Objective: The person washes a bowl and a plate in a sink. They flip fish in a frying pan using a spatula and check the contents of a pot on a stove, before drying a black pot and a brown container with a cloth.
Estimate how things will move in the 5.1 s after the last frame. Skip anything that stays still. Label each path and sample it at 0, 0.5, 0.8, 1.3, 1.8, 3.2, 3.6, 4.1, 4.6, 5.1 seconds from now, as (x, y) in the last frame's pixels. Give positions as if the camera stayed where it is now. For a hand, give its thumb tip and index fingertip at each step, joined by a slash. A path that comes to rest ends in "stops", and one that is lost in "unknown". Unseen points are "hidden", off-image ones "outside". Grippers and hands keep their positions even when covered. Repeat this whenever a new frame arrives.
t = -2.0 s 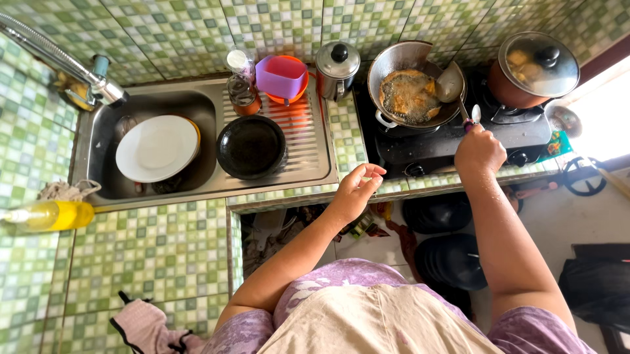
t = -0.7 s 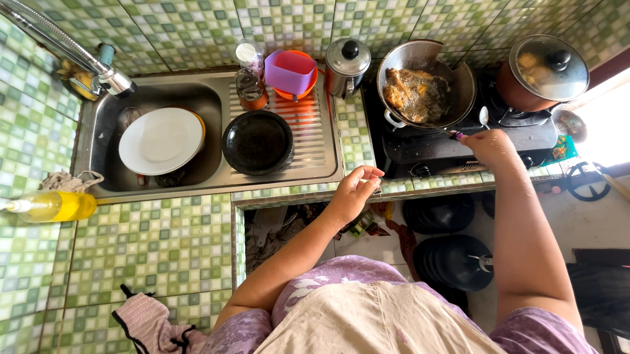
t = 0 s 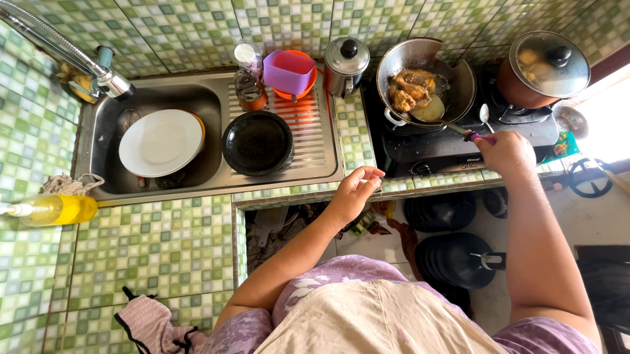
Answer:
metal spatula with purple handle: (449, 124) (458, 116) (457, 108) (457, 111) (453, 116) (454, 104) (447, 101) (441, 106) (446, 114) (452, 108)
right hand: (475, 142)/(484, 145) (474, 150)/(483, 148) (472, 142)/(483, 144) (475, 141)/(485, 138) (471, 152)/(482, 150) (460, 139)/(470, 135) (454, 138)/(465, 126) (457, 135)/(465, 128) (476, 132)/(486, 133) (473, 143)/(483, 140)

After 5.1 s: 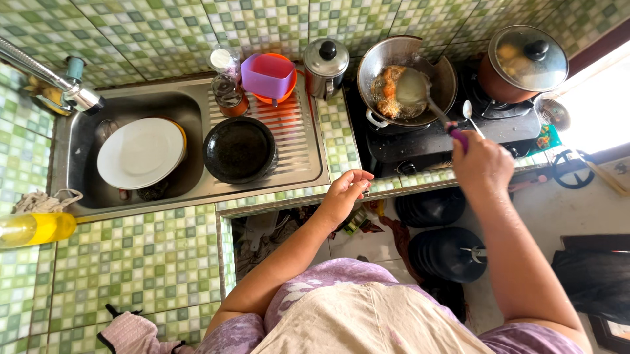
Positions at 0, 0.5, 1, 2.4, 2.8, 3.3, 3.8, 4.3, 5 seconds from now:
metal spatula with purple handle: (433, 107) (403, 115) (447, 112) (449, 93) (449, 96) (458, 99) (431, 98) (439, 95) (433, 102)
golden fried fish: (391, 90) (405, 87) (402, 91) (402, 91) (404, 92) stops
left hand: (365, 182)/(372, 179) (370, 184)/(377, 181) (376, 184)/(384, 181) stops
right hand: (456, 142)/(465, 137) (424, 154)/(433, 143) (459, 149)/(469, 140) (471, 126)/(478, 119) (473, 135)/(480, 126) (477, 135)/(484, 127) (449, 131)/(456, 121) stops

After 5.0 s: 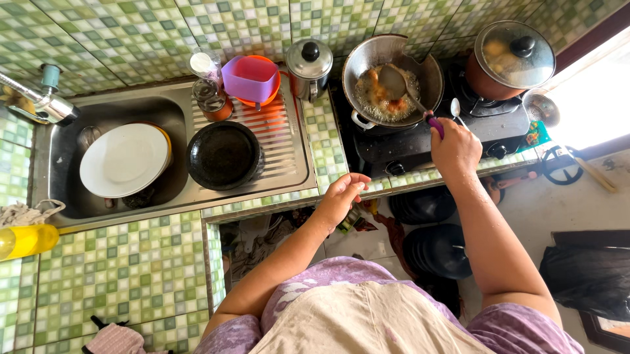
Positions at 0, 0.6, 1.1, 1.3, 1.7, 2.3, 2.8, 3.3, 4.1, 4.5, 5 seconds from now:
metal spatula with purple handle: (412, 100) (417, 99) (417, 97) (422, 98) (424, 98) (432, 102) (441, 87) (419, 90) (420, 89) (428, 85) (447, 104)
left hand: (361, 186)/(369, 183) (361, 186)/(368, 183) (359, 187)/(366, 184) (357, 188)/(365, 185) (358, 189)/(366, 186) (366, 190)/(374, 188) (385, 196)/(392, 193) (381, 193)/(388, 191) (381, 193)/(388, 191) (381, 194)/(389, 191) (402, 195)/(409, 193)
right hand: (434, 128)/(440, 120) (436, 131)/(443, 123) (435, 128)/(441, 122) (439, 130)/(446, 123) (441, 133)/(450, 125) (452, 146)/(460, 136) (460, 125)/(467, 114) (446, 122)/(452, 108) (448, 122)/(454, 106) (459, 126)/(465, 110) (484, 148)/(490, 135)

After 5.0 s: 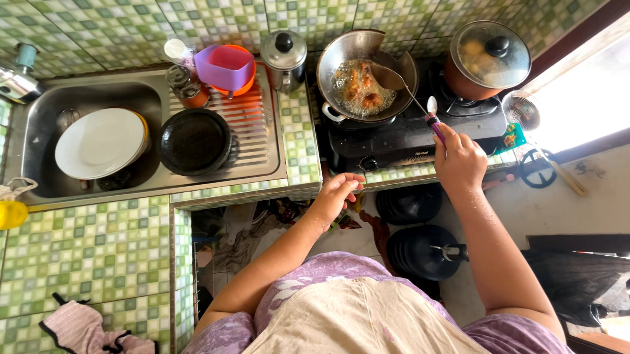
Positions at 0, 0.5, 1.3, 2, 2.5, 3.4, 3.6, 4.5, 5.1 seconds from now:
metal spatula with purple handle: (412, 97) (460, 100) (427, 109) (421, 112) (421, 112) (421, 112) (421, 112) hidden hidden
small metal spoon: (432, 106) (432, 106) (432, 106) (440, 120) (447, 127) (234, 189) (192, 202) (108, 184) (91, 190)
beige mesh dishcloth: (8, 190) (8, 190) (8, 190) (8, 190) (8, 190) (8, 190) (8, 190) (8, 190) outside
left hand: (355, 183)/(363, 182) (392, 186)/(400, 185) (424, 185)/(429, 185) (435, 184)/(439, 183) (435, 183)/(440, 182) (232, 209)/(247, 203) (178, 224)/(197, 219) (73, 200)/(90, 197) (50, 202)/(66, 199)
right hand: (435, 138)/(440, 125) (487, 151)/(483, 146) (452, 141)/(450, 139) (468, 134)/(461, 147) (475, 146)/(471, 154) (252, 222)/(252, 234) (207, 234)/(211, 251) (55, 139)/(48, 137) outside

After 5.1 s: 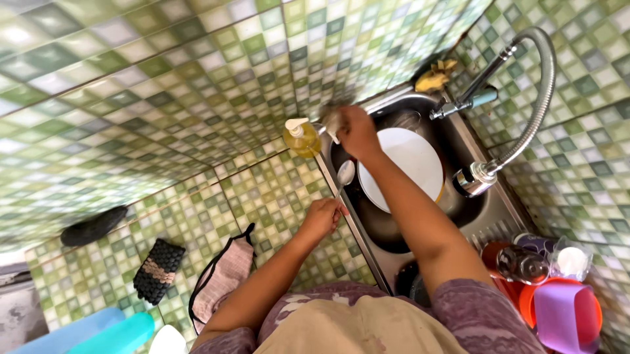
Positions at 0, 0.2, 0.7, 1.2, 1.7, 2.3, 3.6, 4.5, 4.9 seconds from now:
small metal spoon: (343, 183) (349, 172) (384, 186) (384, 188) (366, 167) (350, 173) (411, 197) (410, 201) (410, 206)
beige mesh dishcloth: (335, 122) (384, 131) (391, 161) (394, 167) (398, 125) (334, 120) (351, 113) stops
left hand: (337, 201)/(344, 214) (345, 190)/(351, 205) (380, 197)/(373, 209) (383, 195)/(376, 207) (363, 186)/(359, 201) (347, 191)/(348, 207) (402, 215)/(401, 224) (406, 212)/(403, 226) (407, 209)/(405, 227)
right hand: (340, 129)/(340, 111) (388, 140)/(390, 123) (386, 154)/(395, 157) (390, 157)/(398, 163) (402, 128)/(406, 114) (346, 134)/(343, 119) (410, 188)/(411, 181) (426, 173)/(411, 177) (427, 175)/(410, 177)

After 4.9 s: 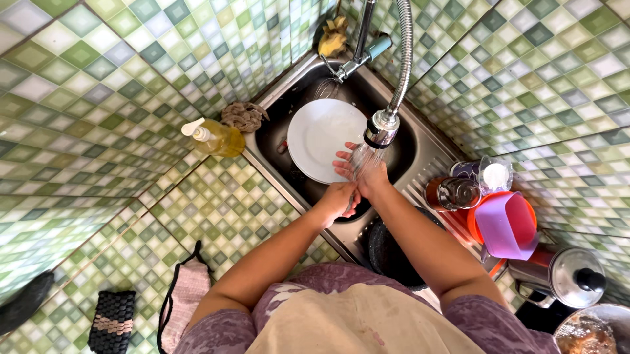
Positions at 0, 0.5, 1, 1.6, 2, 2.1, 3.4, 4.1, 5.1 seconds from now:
small metal spoon: (354, 177) (353, 159) (351, 142) (355, 144) (357, 145) (357, 145) (350, 185) (354, 141) (420, 210)
left hand: (353, 180)/(356, 199) (356, 147)/(357, 149) (354, 149)/(345, 140) (354, 153)/(343, 141) (354, 155)/(344, 143) (355, 154)/(344, 143) (365, 135)/(369, 158) (353, 133)/(362, 130) (357, 190)/(354, 182)
right hand: (362, 141)/(347, 147) (338, 162)/(347, 139) (351, 159)/(352, 152) (362, 156)/(359, 148) (352, 157)/(356, 153) (352, 156)/(356, 153) (366, 153)/(376, 137) (362, 142)/(350, 148) (434, 229)/(430, 210)

